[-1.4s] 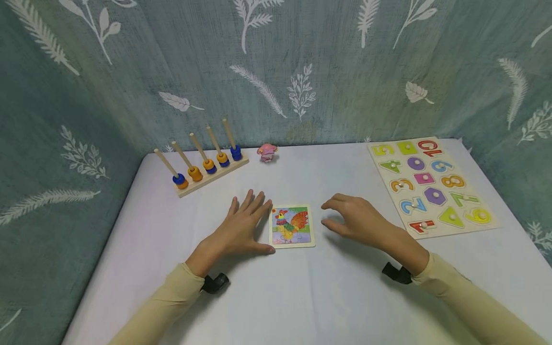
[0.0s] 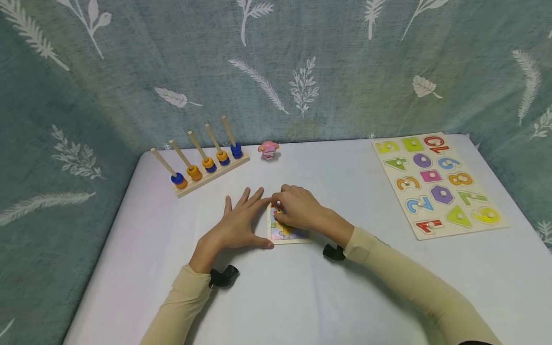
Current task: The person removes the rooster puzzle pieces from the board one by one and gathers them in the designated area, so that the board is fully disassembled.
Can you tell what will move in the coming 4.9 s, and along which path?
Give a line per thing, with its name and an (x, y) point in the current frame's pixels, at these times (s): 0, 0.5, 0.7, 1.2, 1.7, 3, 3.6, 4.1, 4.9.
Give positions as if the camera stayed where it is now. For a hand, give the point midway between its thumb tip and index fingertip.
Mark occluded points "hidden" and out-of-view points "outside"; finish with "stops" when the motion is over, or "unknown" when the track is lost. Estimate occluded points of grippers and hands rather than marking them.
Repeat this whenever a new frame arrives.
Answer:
rooster head puzzle piece: (277, 209) (277, 209) (277, 209) (277, 208) (277, 207) (297, 197) (319, 195) (325, 196) (324, 198)
right hand: (267, 210) (269, 209) (268, 209) (266, 208) (266, 210) (287, 199) (308, 196) (315, 200) (313, 203)

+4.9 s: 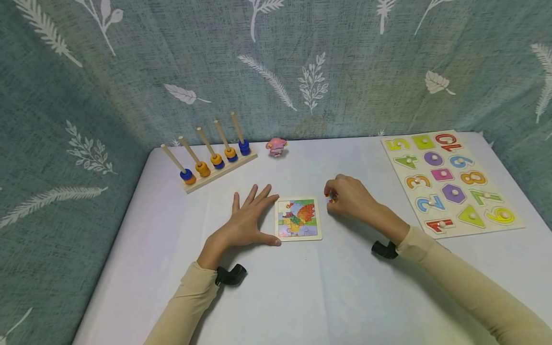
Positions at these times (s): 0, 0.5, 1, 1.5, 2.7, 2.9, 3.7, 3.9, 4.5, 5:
right hand: (321, 200) (320, 199) (314, 195) (302, 198) (282, 210) stops

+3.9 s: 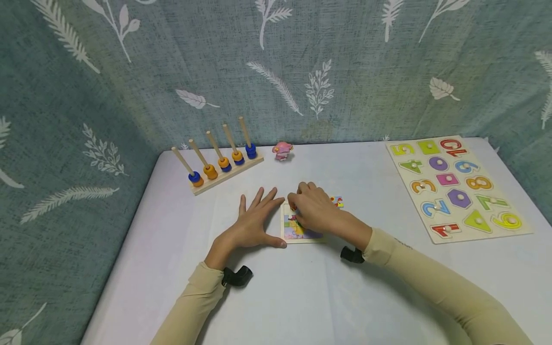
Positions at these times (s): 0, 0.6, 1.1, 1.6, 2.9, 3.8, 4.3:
light blue puzzle piece: hidden hidden hidden (296, 207) (324, 201) (351, 196) (357, 197)
right hand: (289, 211) (288, 213) (287, 211) (288, 211) (310, 202) (338, 197) (346, 198)

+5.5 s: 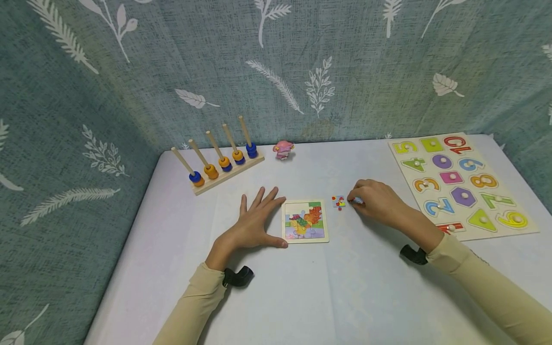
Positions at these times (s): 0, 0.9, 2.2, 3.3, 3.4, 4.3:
right hand: (343, 204) (343, 201) (316, 199) (300, 211) stops

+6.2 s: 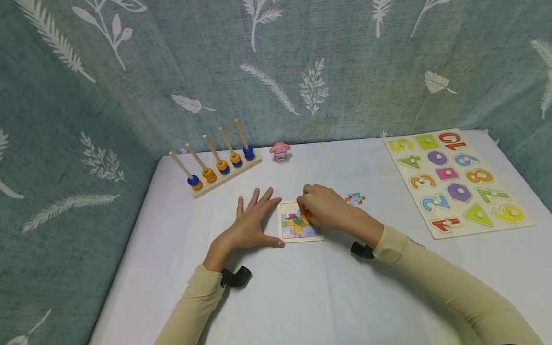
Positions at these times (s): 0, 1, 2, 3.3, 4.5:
green and red puzzle piece: hidden (306, 207) (310, 202) (349, 188) (377, 187)
right hand: (297, 213) (298, 209) (300, 204) (333, 190) (362, 190)

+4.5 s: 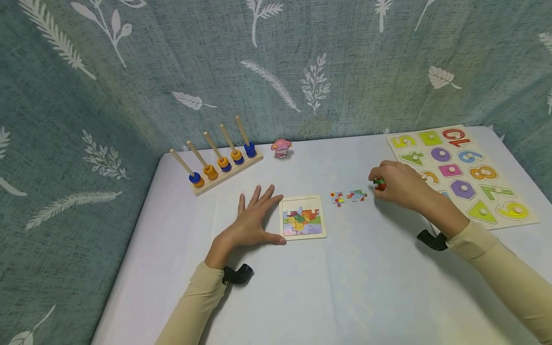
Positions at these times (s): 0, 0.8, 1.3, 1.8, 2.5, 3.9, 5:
green and red puzzle piece: (379, 184) (376, 191) (375, 192) hidden hidden (375, 194) (375, 194)
right hand: (364, 187) (361, 194) (360, 195) (351, 189) (327, 191) (290, 210) (278, 219)

